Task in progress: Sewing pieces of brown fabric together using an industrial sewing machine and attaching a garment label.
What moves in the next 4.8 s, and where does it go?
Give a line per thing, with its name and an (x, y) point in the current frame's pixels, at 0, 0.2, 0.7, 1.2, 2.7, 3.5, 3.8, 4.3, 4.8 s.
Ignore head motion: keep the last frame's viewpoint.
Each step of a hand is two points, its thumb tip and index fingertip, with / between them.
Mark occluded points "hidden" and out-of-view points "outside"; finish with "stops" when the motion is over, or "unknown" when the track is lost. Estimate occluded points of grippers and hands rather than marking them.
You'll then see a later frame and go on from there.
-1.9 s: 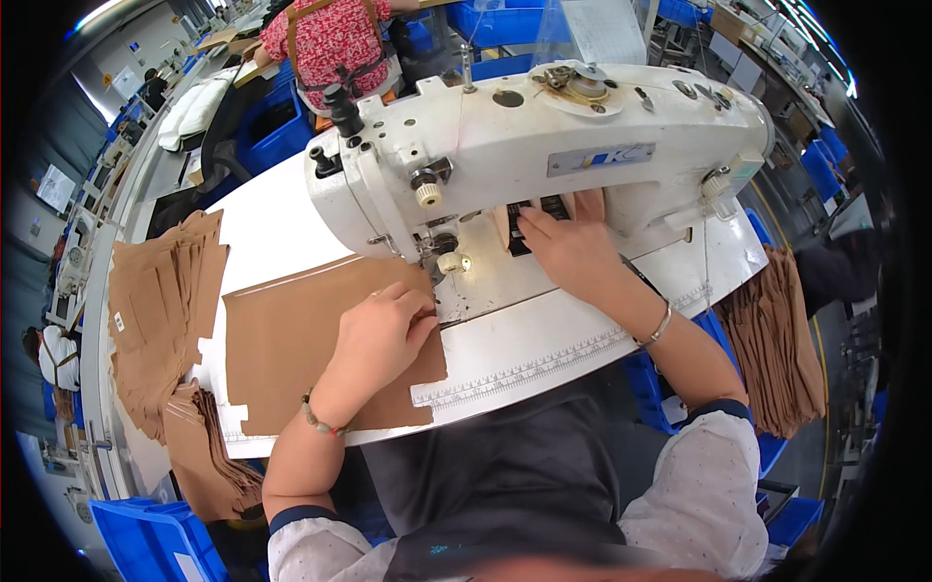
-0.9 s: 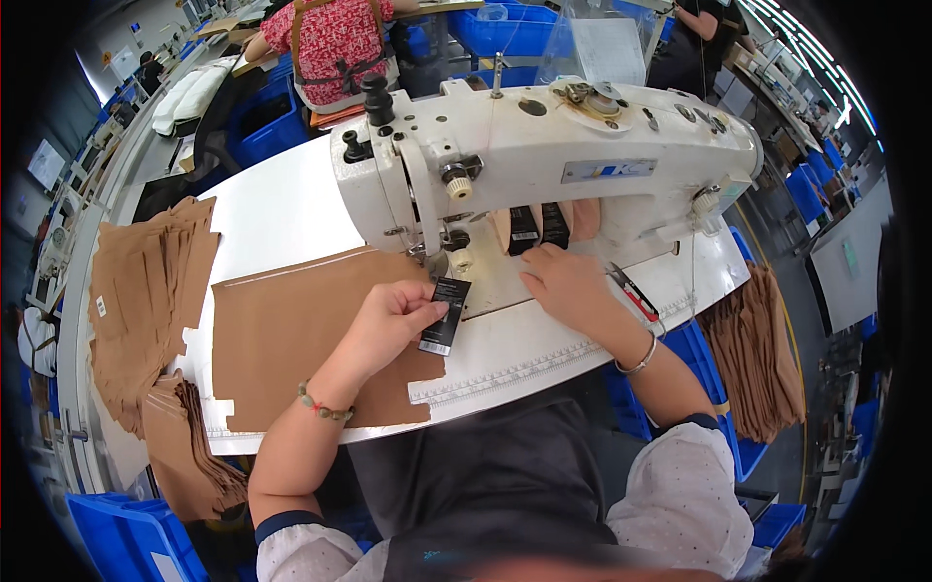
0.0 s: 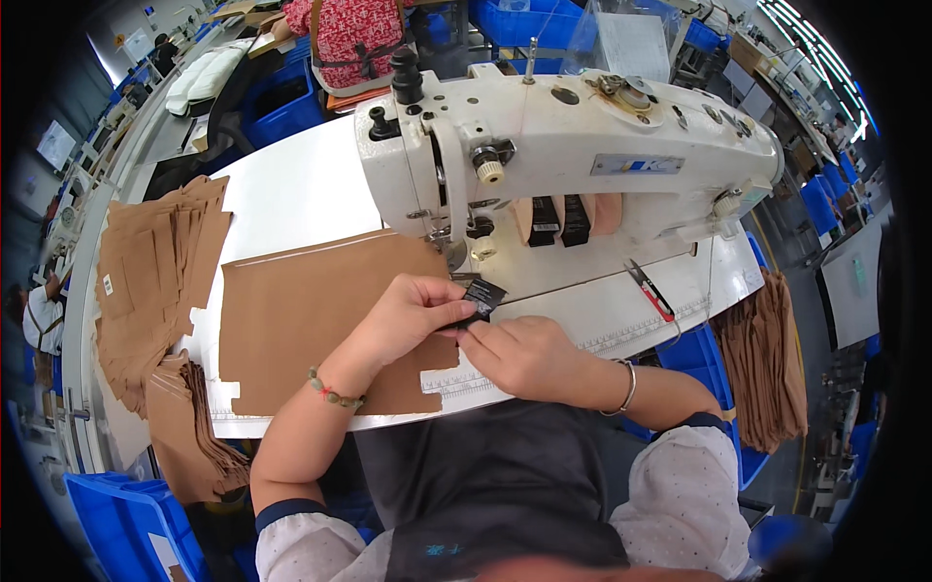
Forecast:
brown fabric panel: (332, 326) (332, 326) (332, 326) (332, 326) (350, 341) (342, 327) (347, 349) stops
black garment label: (475, 303) (447, 310) (439, 282) (444, 289) (400, 283) (423, 296) (431, 301) stops
left hand: (470, 309)/(474, 307) (441, 309)/(444, 275) (410, 296)/(410, 278) (427, 295)/(423, 285) (398, 272)/(398, 274) (484, 399)/(484, 395) (420, 298)/(414, 297) (420, 288)/(415, 287) (421, 286)/(416, 287)
right hand: (485, 354)/(483, 340) (473, 327)/(484, 303) (474, 291)/(472, 275) (474, 294)/(471, 283) (471, 360)/(455, 345) (449, 325)/(441, 318) (472, 286)/(476, 281) (484, 274)/(496, 273) (475, 281)/(488, 281)

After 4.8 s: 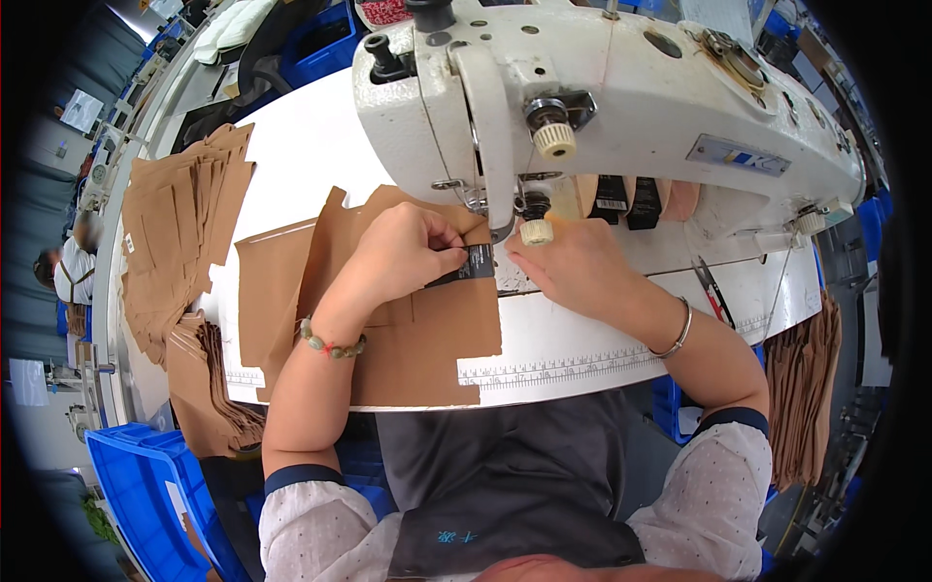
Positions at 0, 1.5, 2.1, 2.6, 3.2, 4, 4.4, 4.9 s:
brown fabric panel: (373, 314) (366, 309) (359, 301) (359, 300) (359, 304) (350, 272) (356, 271) (358, 268)
black garment label: (470, 263) (443, 263) hidden hidden hidden hidden hidden hidden
left hand: (459, 254)/(453, 254) (395, 218)/(375, 212) (447, 311)/(465, 268) (450, 310)/(478, 271) (455, 319)/(483, 279) (453, 285)/(465, 261) (452, 308)/(467, 300) (458, 299)/(472, 287)
right hand: (522, 256)/(536, 257) (511, 281)/(491, 266) (514, 286)/(497, 272) (517, 290)/(498, 272) (515, 290)/(494, 270) (519, 259)/(510, 251) (520, 286)/(497, 275) (527, 306)/(512, 304)

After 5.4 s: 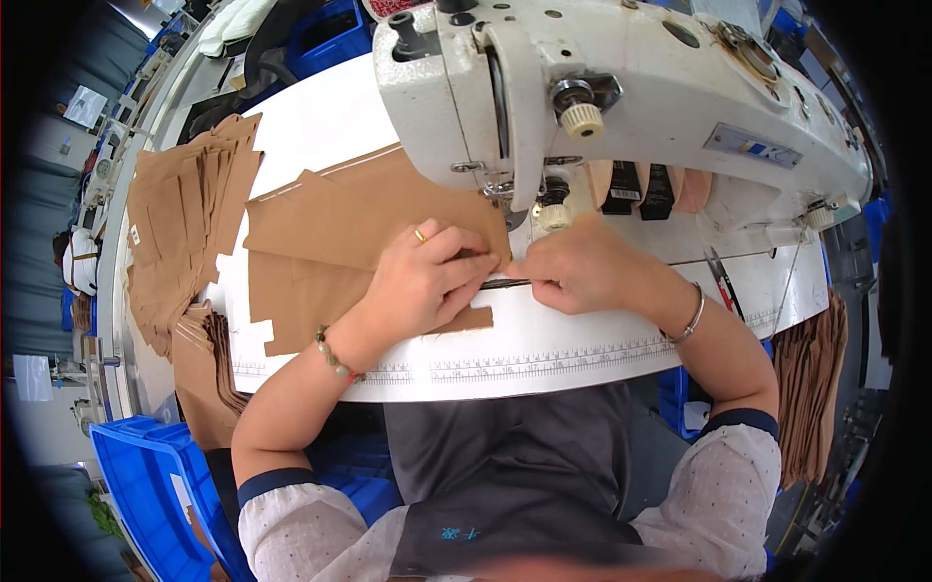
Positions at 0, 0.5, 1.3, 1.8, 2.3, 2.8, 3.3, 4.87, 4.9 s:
brown fabric panel: (367, 250) (364, 234) (357, 221) (352, 217) (366, 239) (381, 305) (397, 315) stops
left hand: (475, 277)/(493, 262) (470, 257)/(485, 245) (459, 235)/(487, 211) (452, 228)/(483, 205) (342, 228)/(327, 221) (371, 349)/(348, 335) (464, 237)/(461, 218) (474, 233)/(456, 237) (475, 233)/(456, 236)
right hand: (538, 287)/(514, 283) (534, 258)/(520, 253) (530, 245)/(526, 240) (529, 245)/(527, 239) (481, 315)/(453, 280) (486, 319)/(475, 275) (500, 297)/(500, 286) (508, 293)/(501, 281) (509, 294)/(501, 281)

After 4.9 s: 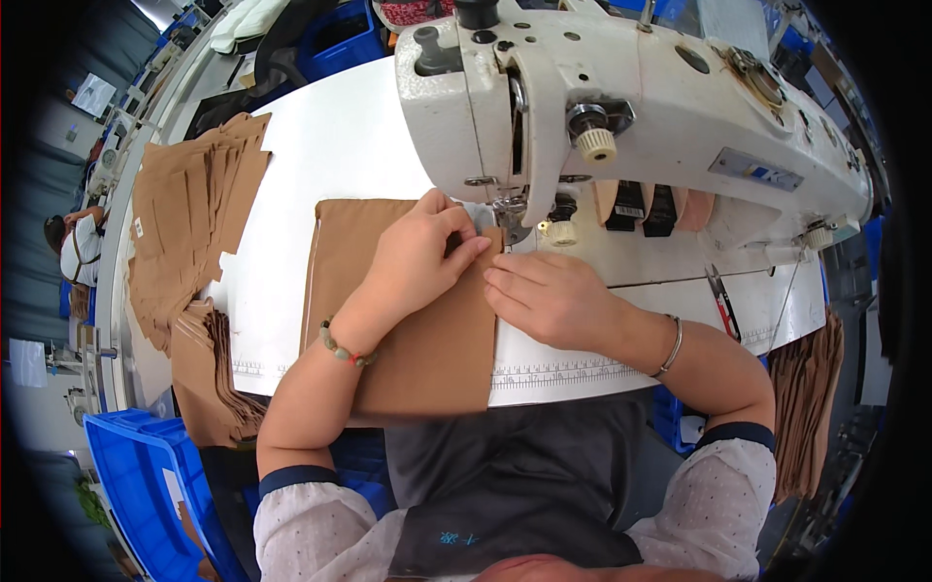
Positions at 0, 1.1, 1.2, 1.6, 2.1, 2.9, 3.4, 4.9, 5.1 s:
brown fabric panel: (405, 320) (410, 332) (405, 326) (407, 317) (408, 313) (417, 321) (421, 339) (425, 346) (419, 350)
left hand: (480, 243)/(461, 246) (478, 260)/(485, 244) (472, 276)/(488, 252) (476, 276)/(495, 240) (480, 271)/(499, 238) (475, 418)/(486, 398) (483, 450)/(499, 444) (311, 396)/(324, 403) (320, 392)/(323, 404)
right hand: (511, 305)/(504, 292) (505, 304)/(499, 290) (506, 302)/(502, 292) (513, 289)/(512, 283) (521, 285)/(522, 279) (511, 421)/(531, 414) (515, 435)/(510, 437) (522, 475)/(524, 471) (520, 481)/(527, 473)

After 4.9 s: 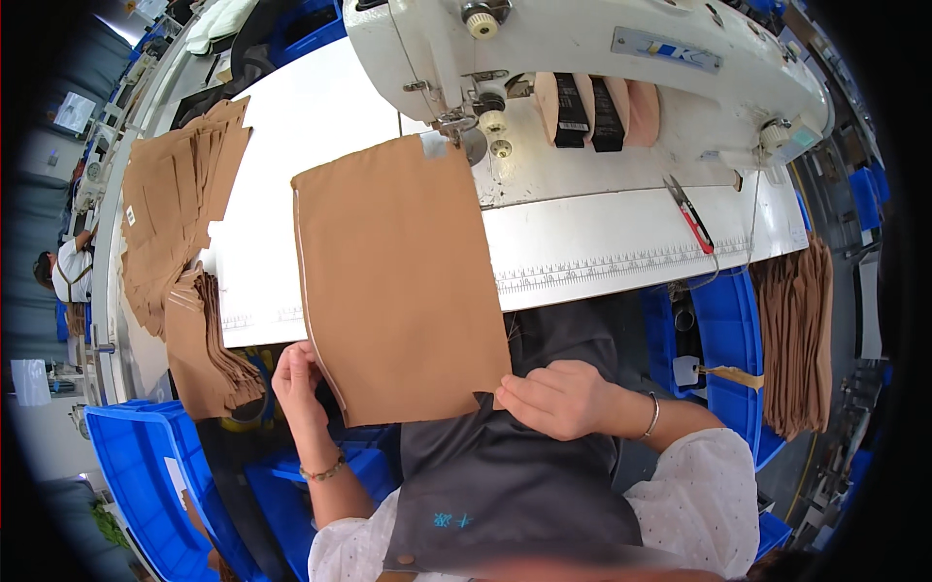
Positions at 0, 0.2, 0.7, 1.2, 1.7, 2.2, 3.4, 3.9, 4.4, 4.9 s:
brown fabric panel: (399, 276) (393, 279) (392, 267) (385, 229) (386, 227) (383, 213) (363, 152) (357, 147) (351, 141) (340, 130)
left hand: (297, 344)/(309, 351) (304, 337)/(308, 350) (306, 321)/(302, 333) (300, 272)/(299, 286) (307, 274)/(310, 281) (310, 243)/(309, 250) (338, 157)/(325, 145) (431, 210)/(452, 182) (429, 191)/(451, 169) (414, 163)/(438, 146)
right hand: (507, 400)/(507, 392) (505, 404)/(511, 394) (504, 387)/(503, 378) (492, 338)/(505, 334) (491, 334)/(506, 330) (502, 297)/(493, 289) (464, 198)/(470, 194) (495, 199)/(474, 191) (488, 199)/(478, 191) (485, 187)/(491, 183)

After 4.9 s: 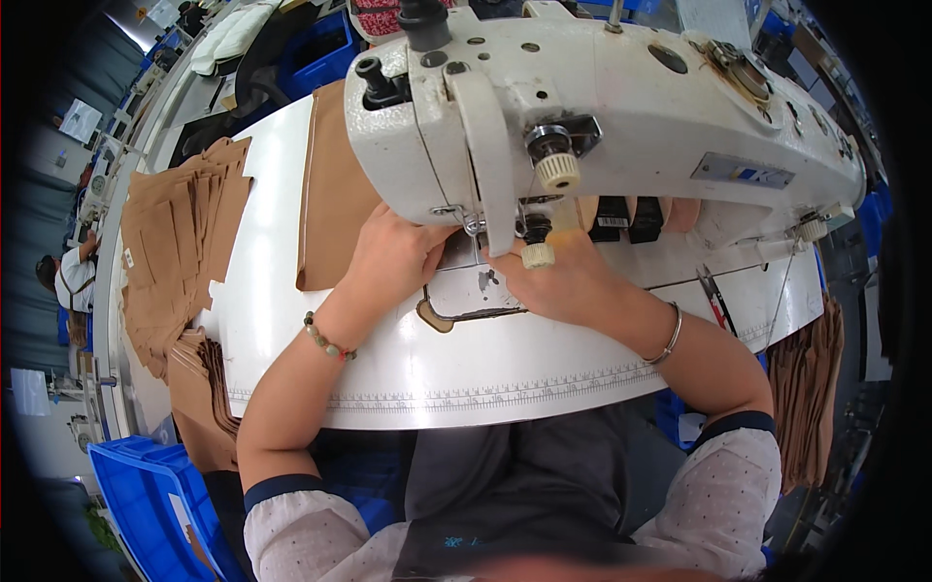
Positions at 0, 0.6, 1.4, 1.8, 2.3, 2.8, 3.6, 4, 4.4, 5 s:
brown fabric panel: (349, 201) (338, 190) (370, 341) (373, 331) (374, 331) (373, 331) (377, 323) (376, 322) (365, 318) (368, 330)
left hand: (431, 240)/(458, 222) (397, 240)/(396, 216) (444, 266)/(429, 269) (465, 259)/(455, 262) (464, 256)/(457, 244) (463, 250)/(456, 236) (467, 237)/(479, 193) (464, 243)/(466, 205) (485, 411)/(480, 369) (467, 398)/(470, 406)
right hand: (509, 273)/(516, 268) (502, 325)/(493, 302) (489, 350)/(471, 335) (498, 325)/(487, 313) (498, 337)/(496, 328) (497, 337)/(488, 325) (500, 320)/(492, 308) (503, 325)/(492, 313) (511, 405)/(501, 394) (514, 400)/(504, 390)

